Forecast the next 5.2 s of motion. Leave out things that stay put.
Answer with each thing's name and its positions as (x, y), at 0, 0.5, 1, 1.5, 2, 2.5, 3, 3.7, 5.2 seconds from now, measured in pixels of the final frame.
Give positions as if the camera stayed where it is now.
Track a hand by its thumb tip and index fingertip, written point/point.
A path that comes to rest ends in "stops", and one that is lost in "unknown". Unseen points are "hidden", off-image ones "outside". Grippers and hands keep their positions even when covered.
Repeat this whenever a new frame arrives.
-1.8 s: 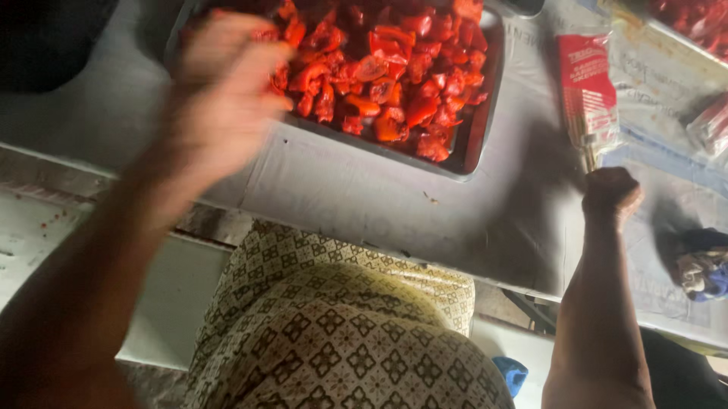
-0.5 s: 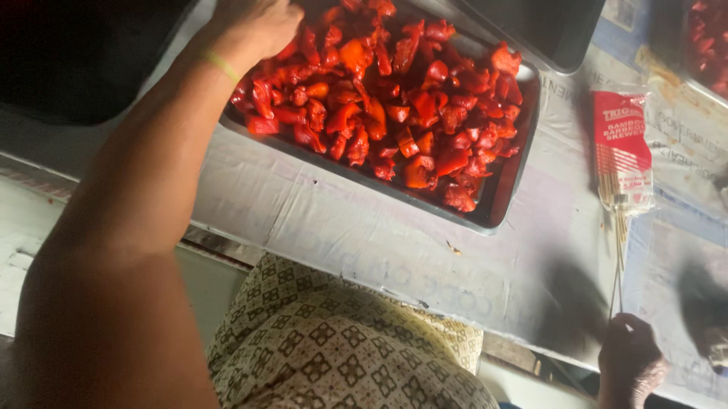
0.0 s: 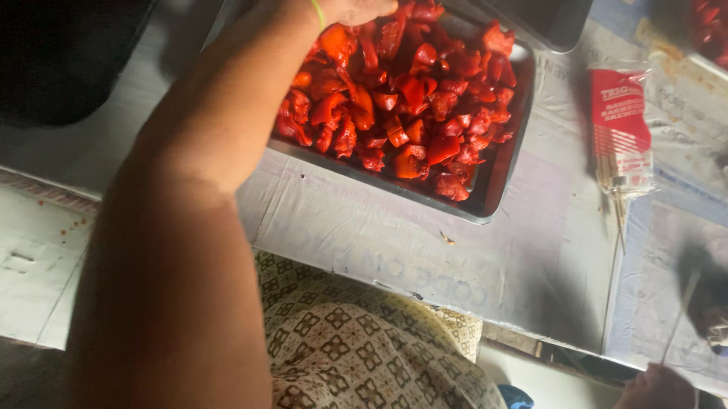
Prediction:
bamboo skewer: (679, 322) (607, 226) (529, 121) (543, 136) (634, 116) (609, 101) (574, 89) (441, 118) (434, 121)
metal tray of red marinated meat: (381, 91) (392, 117) (384, 116) (405, 122) (445, 132) stops
dark red meat chunk: hidden hidden hidden hidden hidden (337, 115) (386, 19) (380, 24) (409, 50)
right hand: (632, 324)/(632, 328) (626, 205)/(616, 200) (524, 184)/(521, 186) (543, 200)/(538, 200) (615, 144)/(607, 147) (584, 159)/(582, 154) (556, 156)/(565, 153) (486, 183)/(479, 173) (466, 180)/(463, 169)

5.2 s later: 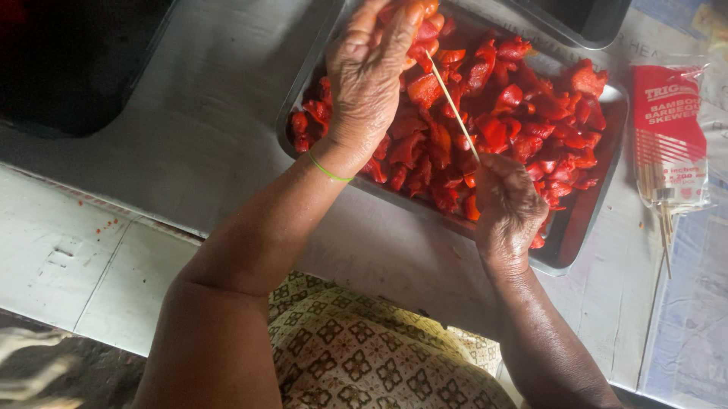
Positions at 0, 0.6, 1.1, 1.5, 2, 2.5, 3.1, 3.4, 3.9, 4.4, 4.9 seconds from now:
bamboo skewer: (454, 109) (456, 122) (460, 126) (483, 95) (498, 89) (461, 86) (468, 78) (461, 69) (487, 86) hidden hidden
dark red meat chunk: (421, 34) (432, 63) (444, 79) (494, 137) (508, 114) (497, 127) (482, 118) (476, 125) (504, 117) hidden hidden
left hand: (411, 16)/outside (421, 14)/(445, 21) (420, 46)/(448, 51) (494, 128)/(508, 115) (484, 116)/(489, 98) (494, 115)/(491, 112) (481, 99)/(487, 94) (492, 107)/(487, 111) (517, 137)/(513, 111) unknown
right hand: (487, 172)/(484, 160) (487, 171)/(484, 160) (485, 175)/(479, 170) (503, 170)/(502, 165) (517, 162)/(519, 159) (500, 160)/(510, 156) (503, 165)/(496, 159) (504, 165)/(498, 158) (534, 158)/(519, 154) (679, 155)/(646, 162) (664, 153)/(642, 164)

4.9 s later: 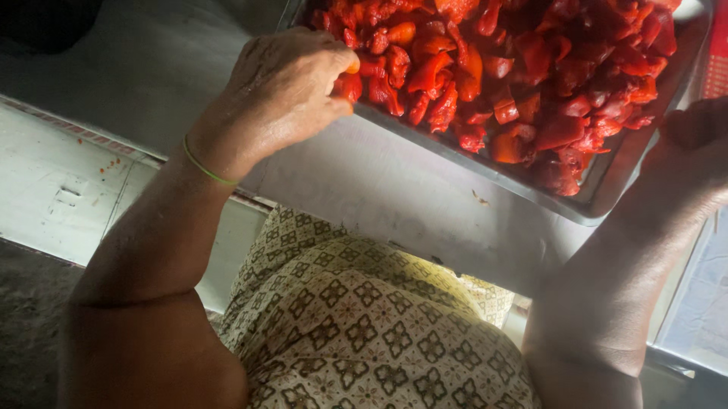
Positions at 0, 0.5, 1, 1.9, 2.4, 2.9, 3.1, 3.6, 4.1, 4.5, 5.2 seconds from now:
bamboo skewer: hidden hidden hidden hidden (524, 12) (453, 51) (453, 56) (457, 52) (461, 32) (463, 38) (461, 46)
dark red meat chunk: hidden hidden (725, 33) outside (549, 62) (490, 85) (486, 86) (493, 84) (508, 79) (501, 81) (487, 82)
red-orange meat chunk: (348, 86) (365, 76) (380, 55) (387, 66) outside outside outside outside outside outside (449, 6)
left hand: (344, 96)/(342, 72) (356, 77)/(362, 57) (369, 74)/(377, 72) (384, 71)/(392, 61) outside outside outside outside outside outside outside
right hand: outside/(709, 108) (717, 78)/(695, 94) (709, 78)/(694, 97) (706, 86)/(700, 101) (580, 117)/(568, 106) (522, 122)/(516, 114) (513, 122)/(510, 117) (523, 124)/(515, 114) (531, 119)/(521, 113) (520, 121)/(511, 117) (506, 128)/(501, 122)

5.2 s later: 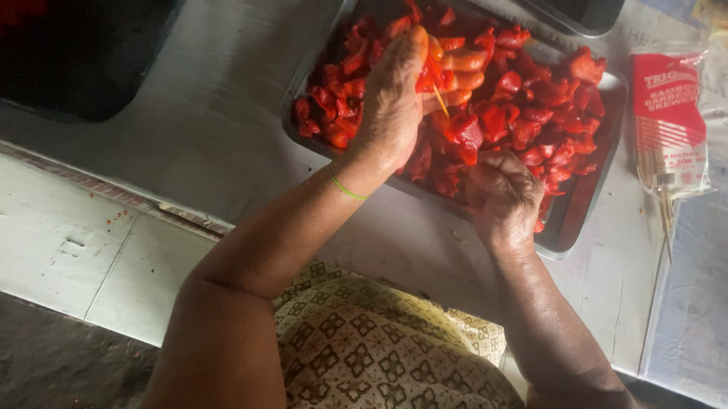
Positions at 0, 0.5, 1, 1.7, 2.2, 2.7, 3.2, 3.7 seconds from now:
bamboo skewer: (441, 105) (433, 93) (443, 92) (569, 113) (674, 130) (466, 73) (449, 88) (451, 87)
dark red meat chunk: (464, 133) (456, 129) (466, 132) hidden hidden (510, 128) (499, 131) (499, 128)
red-orange meat chunk: (430, 75) (441, 96) (457, 105) hidden hidden (482, 102) (466, 111) (466, 110)
red meat chunk: hidden hidden hidden (537, 176) (506, 118) (391, 26) (401, 39) (414, 56)
left hand: (411, 36)/(439, 50) (428, 60)/(442, 67) (443, 70)/(450, 80) (536, 183)/(540, 167) (505, 125)/(508, 115) (364, 3)/outside (386, 10)/(393, 8) (411, 43)/(411, 29)
right hand: (483, 171)/(478, 166) (475, 167)/(466, 165) (473, 159)/(472, 158) (699, 149)/(702, 165) (672, 139)/(673, 155) (539, 165)/(528, 157) (524, 169)/(514, 164) (518, 167)/(512, 159)

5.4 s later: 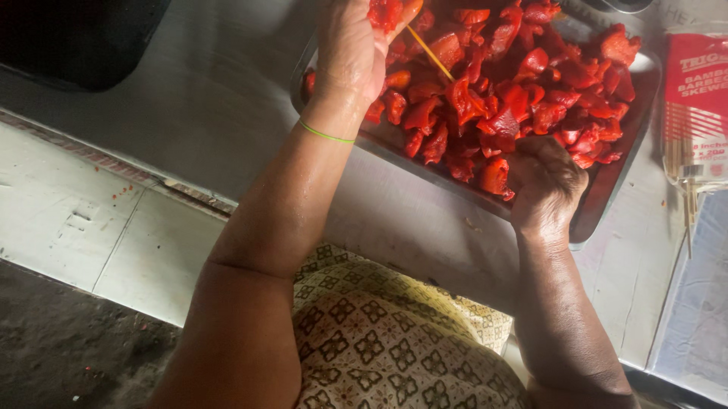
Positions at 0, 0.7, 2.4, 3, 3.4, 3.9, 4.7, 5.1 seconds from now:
bamboo skewer: (447, 74) (447, 74) (667, 87) (652, 88) (601, 76) (602, 73) (613, 78) (615, 87)
dark red meat chunk: (498, 125) (489, 122) (664, 104) (646, 104) (602, 106) (603, 102) (613, 103) (613, 105)
red-orange meat chunk: (466, 101) (462, 99) (674, 78) (653, 80) (601, 72) (602, 69) (613, 70) (616, 74)
red meat chunk: (387, 14) (417, 23) (680, 54) (658, 60) hidden hidden hidden hidden
orange-red meat chunk: hidden hidden (368, 107) (375, 99) (376, 91) (423, 87) (400, 104) (357, 113)
right hand: (521, 157)/(513, 151) (505, 156)/(499, 155) (644, 126)/(636, 129) (640, 134)/(634, 128) (602, 145)/(613, 157) (603, 145)/(618, 158) (610, 144)/(625, 151) (612, 143)/(621, 156)

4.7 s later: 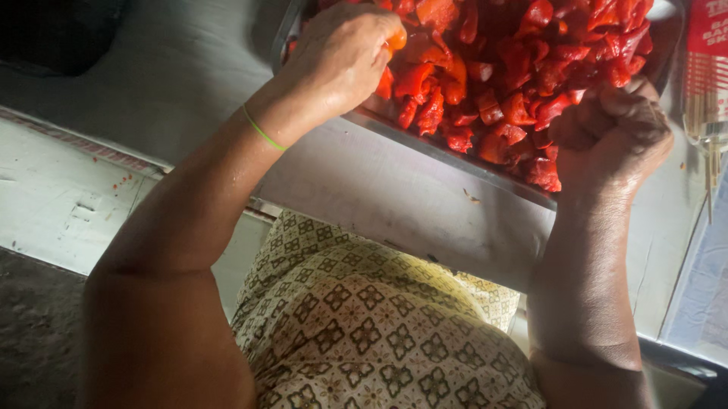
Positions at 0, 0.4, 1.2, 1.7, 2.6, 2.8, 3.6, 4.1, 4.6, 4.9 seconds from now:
bamboo skewer: (614, 28) (617, 38) (582, 4) (489, 30) (463, 51) (465, 51) (457, 48) (460, 48) (471, 34) (471, 28)
dark red meat chunk: (614, 57) (615, 59) (590, 53) (529, 77) (499, 96) (501, 96) (491, 91) (491, 89) (497, 77) (497, 79)
red-orange meat chunk: (614, 18) (617, 23) (581, 8) (498, 49) (466, 64) (468, 64) (463, 64) (466, 61) (472, 45) (476, 49)
red meat chunk: hidden hidden outside (472, 10) (438, 31) (440, 31) (440, 32) (446, 30) outside outside
small red meat chunk: hidden (432, 102) (397, 8) outside outside outside outside outside outside outside
orange-red meat chunk: (381, 77) (336, 91) stops
left hand: (391, 48)/(397, 43) (425, 106)/(427, 99) outside outside outside outside outside outside outside (461, 1)/outside
right hand: (613, 104)/(629, 110) (615, 102)/(625, 116) (601, 100)/(618, 110) (552, 120)/(557, 104) (521, 123)/(524, 116) (521, 124)/(523, 116) (511, 129)/(515, 126) (508, 124)/(513, 128) (510, 114)/(520, 106) (510, 112)/(517, 109)

